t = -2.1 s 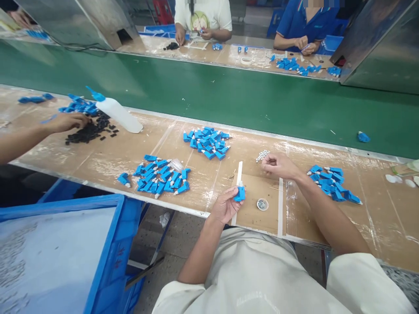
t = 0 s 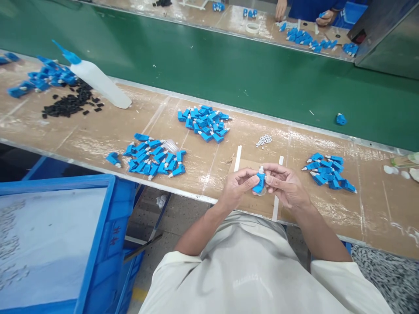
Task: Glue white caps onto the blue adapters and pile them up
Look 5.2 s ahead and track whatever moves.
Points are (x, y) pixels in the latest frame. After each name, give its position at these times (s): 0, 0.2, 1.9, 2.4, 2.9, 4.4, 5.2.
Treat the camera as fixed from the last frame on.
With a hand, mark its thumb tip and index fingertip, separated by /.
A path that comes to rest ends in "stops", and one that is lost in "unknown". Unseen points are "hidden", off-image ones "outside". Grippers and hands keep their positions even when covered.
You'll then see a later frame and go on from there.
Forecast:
blue adapter with white tip: (340, 120) (340, 120) (340, 120) (400, 34) (306, 160) (254, 175) (256, 185)
left hand: (260, 177)/(262, 180) (263, 179)/(263, 183) (202, 101)/(198, 105) (244, 122)/(238, 124) (290, 156)/(290, 156) (255, 172)/(256, 174) (257, 179)/(260, 181)
right hand: (266, 179)/(262, 171) (269, 182)/(262, 173) (341, 123)/(340, 121) (313, 98)/(306, 112) (315, 165)/(288, 175) (276, 178)/(275, 182) (278, 179)/(278, 180)

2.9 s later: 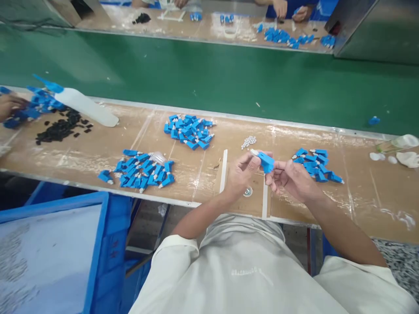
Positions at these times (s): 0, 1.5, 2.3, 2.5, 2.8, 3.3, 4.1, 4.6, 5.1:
blue adapter with white tip: (265, 161) (229, 179) (232, 188) (232, 188) (232, 188) (229, 188) (225, 185) (228, 180) (231, 182)
blue adapter with white tip: (374, 121) (374, 121) (374, 121) (374, 121) (374, 121) (374, 121) (374, 121) (311, 111) hidden
thin wooden glue stick: hidden (254, 182) (248, 182) (248, 182) (247, 183) (245, 184) hidden hidden hidden
left hand: (259, 157)/(263, 156) (235, 175)/(240, 176) (236, 181)/(243, 182) (236, 182)/(242, 183) (236, 183)/(242, 183) (235, 182)/(243, 181) (230, 180)/(232, 179) stops
right hand: (282, 164)/(265, 175) (256, 178)/(258, 182) (255, 179)/(254, 181) (252, 180)/(251, 182) (249, 183)/(250, 184) (245, 186)/(247, 188) (269, 163)/(270, 164) (303, 115)/(308, 112) (310, 147)/(308, 144)

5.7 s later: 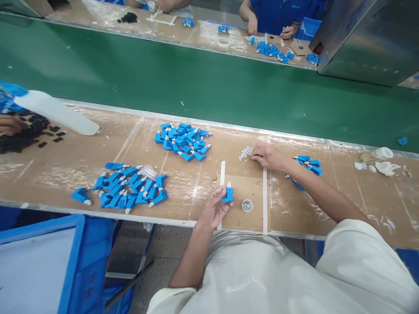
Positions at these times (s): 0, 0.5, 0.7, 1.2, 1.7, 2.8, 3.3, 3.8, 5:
blue adapter with white tip: (228, 194) (226, 197) (224, 198) (249, 200) (250, 202) (245, 201) (244, 200) (245, 199) (250, 205)
small white cap: hidden hidden hidden (260, 196) (258, 197) (250, 197) (249, 196) (249, 194) hidden
left hand: (229, 190)/(227, 187) (227, 192)/(226, 188) (226, 193)/(226, 186) (247, 196)/(248, 191) (248, 199)/(249, 194) (243, 198)/(245, 192) (244, 196)/(245, 191) (244, 195)/(246, 191) (252, 202)/(251, 201)

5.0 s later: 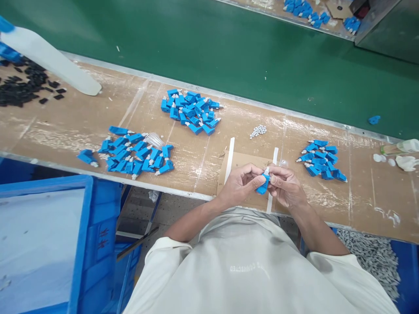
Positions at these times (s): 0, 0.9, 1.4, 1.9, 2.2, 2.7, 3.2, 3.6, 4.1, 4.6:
blue adapter with white tip: (374, 120) (374, 120) (374, 120) (374, 120) (374, 120) (374, 120) (374, 120) (341, 88) (354, 79) (406, 46)
pile of blue adapters: (191, 111) (191, 111) (191, 111) (198, 105) (200, 100) (210, 52) (203, 44) stops
blue adapter with white tip: hidden hidden hidden hidden hidden (200, 127) (208, 122) hidden hidden hidden
right hand: (269, 178)/(264, 171) (283, 172)/(273, 171) (292, 172)/(283, 173) (219, 140)/(217, 101) (211, 129)/(214, 92) (227, 85)/(234, 66) (309, 72)/(315, 68) (322, 104)/(338, 100) unknown

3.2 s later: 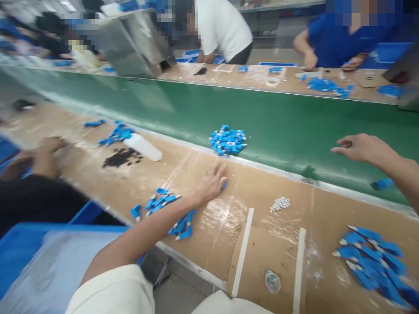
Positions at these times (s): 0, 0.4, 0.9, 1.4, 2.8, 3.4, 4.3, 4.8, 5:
blue adapter with white tip: (382, 184) (361, 175) (357, 190) (344, 236) (249, 286) (247, 270) (250, 288) (255, 296) (253, 294)
thin wooden glue stick: hidden hidden hidden hidden (298, 281) (271, 285) (281, 291) (272, 295) (270, 294)
blue adapter with white tip: (224, 185) hidden hidden hidden (132, 171) stops
left hand: (221, 179)/(221, 167) (220, 141)/(209, 135) unknown
right hand: (324, 148)/(331, 144) (347, 177)/(369, 172) unknown

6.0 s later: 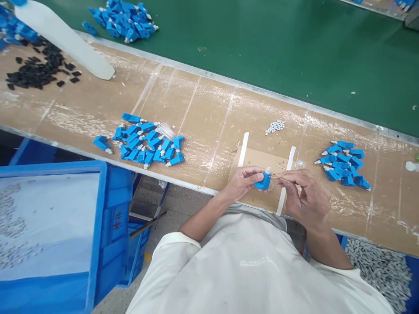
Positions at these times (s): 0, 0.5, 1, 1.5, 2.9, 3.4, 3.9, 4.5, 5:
blue adapter with white tip: (263, 181) (259, 179) (256, 178) (258, 174) (266, 182) (258, 178) (256, 176) (262, 182) (260, 182)
small white cap: hidden hidden hidden hidden (278, 179) (283, 175) (275, 179) (267, 177) hidden
left hand: (265, 175)/(266, 175) (260, 172)/(264, 175) (258, 172)/(258, 171) (258, 168)/(258, 168) (266, 176)/(266, 173) (260, 172)/(259, 171) (257, 170)/(257, 170) (260, 178)/(263, 173) (262, 179)/(264, 173)
right hand: (283, 181)/(277, 182) (293, 180)/(289, 180) (297, 151)/(293, 153) (282, 130)/(277, 133) (281, 180)/(278, 178) (289, 172)/(283, 175) (279, 178)/(275, 177) (269, 180)/(267, 182) (264, 181)/(267, 180)

